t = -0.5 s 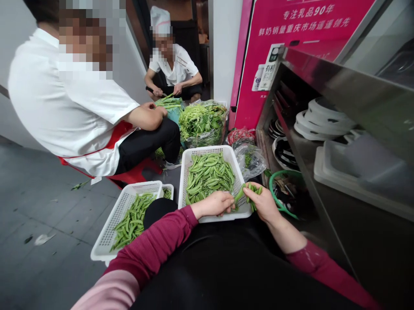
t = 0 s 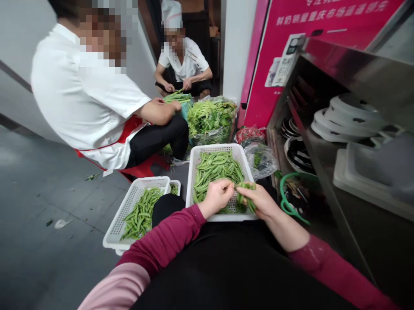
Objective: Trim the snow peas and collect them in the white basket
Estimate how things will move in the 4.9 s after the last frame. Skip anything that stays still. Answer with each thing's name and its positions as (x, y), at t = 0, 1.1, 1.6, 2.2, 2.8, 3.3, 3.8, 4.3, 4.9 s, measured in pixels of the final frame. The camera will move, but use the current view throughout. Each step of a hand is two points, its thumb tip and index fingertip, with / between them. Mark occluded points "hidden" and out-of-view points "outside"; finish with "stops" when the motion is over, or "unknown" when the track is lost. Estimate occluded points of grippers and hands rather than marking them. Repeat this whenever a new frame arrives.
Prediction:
white perforated basket of snow peas: (220, 179) (205, 194) (221, 182) stops
left hand: (232, 185)/(232, 194) (174, 219)/(181, 210) unknown
right hand: (240, 186)/(242, 188) (176, 183)/(178, 183) (232, 200)/(231, 199) (236, 194)/(241, 197) (245, 195)/(248, 197) (239, 195)/(236, 194) (236, 203)/(233, 202) (226, 201)/(222, 200) (233, 192)/(227, 191)

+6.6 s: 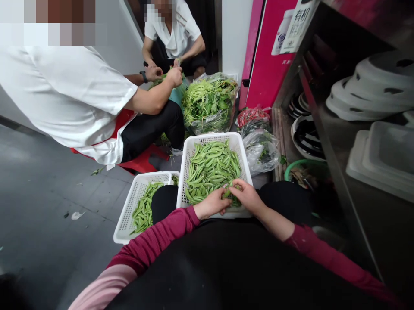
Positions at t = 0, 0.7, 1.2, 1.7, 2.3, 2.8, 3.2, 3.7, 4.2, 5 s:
handful of green snow peas: (234, 189) (236, 189) (237, 192) (240, 190) (237, 197) (238, 188) (273, 170) (246, 179) (248, 181) (256, 180)
left hand: (232, 202)/(232, 200) (228, 203)/(227, 207) (224, 191)/(224, 192) (229, 193)/(226, 198) (212, 178)/(214, 180) (230, 185)/(230, 189) (233, 199)/(238, 194) (222, 189)/(220, 192) (230, 193)/(233, 191) (223, 195)/(224, 199)
right hand: (230, 188)/(232, 189) (230, 187)/(232, 189) (234, 188)/(236, 190) (235, 187)/(237, 187) (232, 194)/(232, 195) (231, 191)/(232, 194) (266, 165)/(262, 163) (240, 178)/(238, 177) (241, 179)/(238, 178) (247, 177)/(243, 176)

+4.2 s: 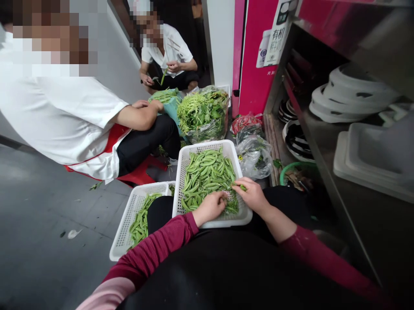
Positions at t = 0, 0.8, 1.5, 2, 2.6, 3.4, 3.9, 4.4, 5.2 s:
handful of green snow peas: (241, 187) (248, 186) (235, 193) (263, 177) (234, 197) (249, 186) (242, 189) (231, 199) (242, 190)
left hand: (224, 201)/(228, 199) (219, 202)/(220, 207) (227, 190)/(226, 198) (228, 208)/(232, 207) (227, 200)/(226, 198) (228, 213)/(232, 209) (236, 192)/(235, 197) (220, 199)/(218, 202) (227, 193)/(227, 197)
right hand: (234, 186)/(231, 185) (239, 183)/(235, 183) (230, 194)/(225, 190) (265, 168)/(265, 169) (232, 196)/(228, 196) (237, 186)/(237, 188) (234, 188)/(233, 191) (229, 197)/(223, 191) (233, 191)/(239, 191)

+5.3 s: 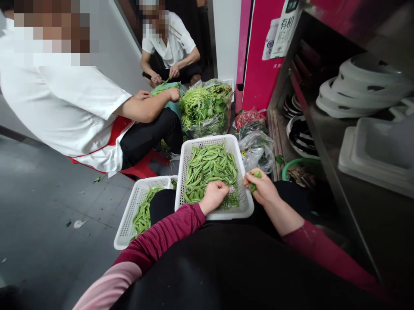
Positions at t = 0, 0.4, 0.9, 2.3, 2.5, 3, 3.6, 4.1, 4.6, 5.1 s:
handful of green snow peas: (255, 180) (253, 180) (234, 187) (237, 191) (238, 191) (246, 180) (239, 188) (276, 171) (234, 189) (237, 190)
left hand: (227, 191)/(229, 196) (221, 190)/(222, 191) (222, 187)/(223, 189) (227, 187)/(225, 189) (228, 189)/(225, 190) (230, 198)/(232, 189) (231, 191)/(229, 195) (225, 205)/(230, 194) (222, 190)/(223, 193) (226, 188)/(227, 188)
right hand: (245, 174)/(250, 177) (247, 171)/(245, 171) (227, 191)/(225, 186) (231, 192)/(226, 191) (231, 192)/(227, 190) (239, 181)/(236, 177) (231, 190)/(230, 189) (279, 157)/(275, 161) (228, 192)/(227, 187) (229, 190)/(229, 191)

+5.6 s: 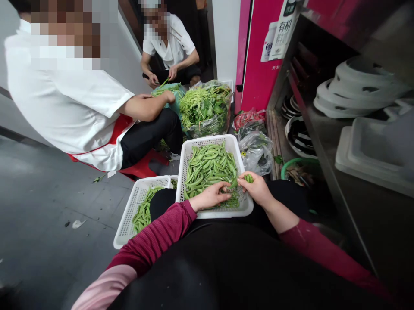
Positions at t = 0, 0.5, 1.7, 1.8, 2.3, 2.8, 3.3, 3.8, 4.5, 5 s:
handful of green snow peas: (246, 179) (230, 195) (232, 195) (234, 195) (239, 191) (250, 179) (234, 194) (263, 172) (233, 191) (240, 191)
left hand: (231, 198)/(232, 190) (222, 193)/(218, 195) (227, 182)/(223, 185) (228, 183)/(226, 191) (227, 191)/(225, 198) (230, 198)/(229, 186) (228, 194)/(222, 198) (224, 199)/(230, 195) (228, 179)/(223, 184) (231, 199)/(230, 203)
right hand: (238, 180)/(239, 180) (229, 194)/(224, 192) (229, 195)/(221, 193) (232, 194)/(224, 191) (232, 191)/(229, 190) (240, 179)/(241, 179) (229, 194)/(226, 194) (265, 161)/(264, 165) (226, 192)/(226, 191) (235, 183)/(235, 184)

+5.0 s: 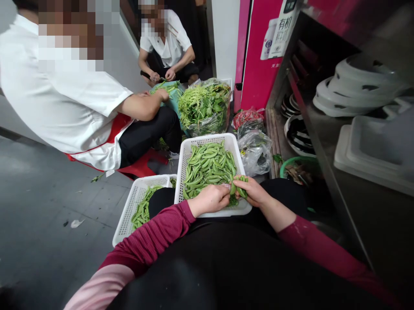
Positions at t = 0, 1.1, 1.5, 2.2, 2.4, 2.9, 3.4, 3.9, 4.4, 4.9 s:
handful of green snow peas: (239, 189) (237, 192) (264, 170) (241, 183) (234, 190) (239, 187) (244, 192) (241, 183) (249, 178) (231, 189)
left hand: (230, 198)/(229, 202) (229, 191)/(227, 197) (225, 200)/(230, 198) (223, 191)/(221, 191) (227, 185)/(224, 186) (232, 198)/(231, 201) (226, 189)/(229, 180) (231, 179)/(231, 186) (222, 201)/(220, 199) (224, 181)/(223, 183)
right hand: (234, 182)/(234, 183) (230, 198)/(227, 195) (261, 163)/(263, 162) (233, 187)/(233, 186) (226, 195)/(227, 191) (232, 186)/(236, 187) (237, 195)/(236, 194) (233, 186)/(232, 185) (243, 172)/(245, 171) (226, 193)/(225, 188)

